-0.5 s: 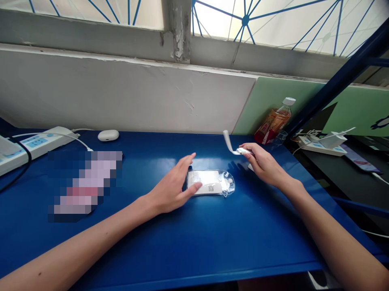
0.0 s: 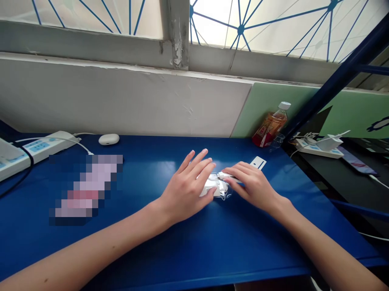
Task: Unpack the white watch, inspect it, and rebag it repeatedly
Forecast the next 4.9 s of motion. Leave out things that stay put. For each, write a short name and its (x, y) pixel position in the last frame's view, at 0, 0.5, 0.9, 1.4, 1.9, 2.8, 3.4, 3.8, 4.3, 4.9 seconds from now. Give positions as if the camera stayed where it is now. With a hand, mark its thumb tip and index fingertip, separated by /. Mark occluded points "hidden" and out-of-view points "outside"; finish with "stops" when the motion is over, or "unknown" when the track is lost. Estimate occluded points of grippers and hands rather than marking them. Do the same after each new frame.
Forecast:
white wristwatch: (226, 175) (243, 169) (215, 160) stops
left hand: (213, 186)/(218, 171) (225, 186)/(225, 196) (227, 174)/(235, 187) (223, 172)/(232, 188) (224, 174)/(231, 191) (220, 175)/(231, 184) stops
right hand: (225, 179)/(223, 176) (231, 174)/(229, 175) (217, 137)/(195, 145) (217, 138)/(195, 146) (219, 138)/(195, 150) (221, 136)/(197, 145) (226, 132)/(197, 147) (222, 134)/(196, 144) (221, 136)/(195, 151) (223, 134)/(196, 150)

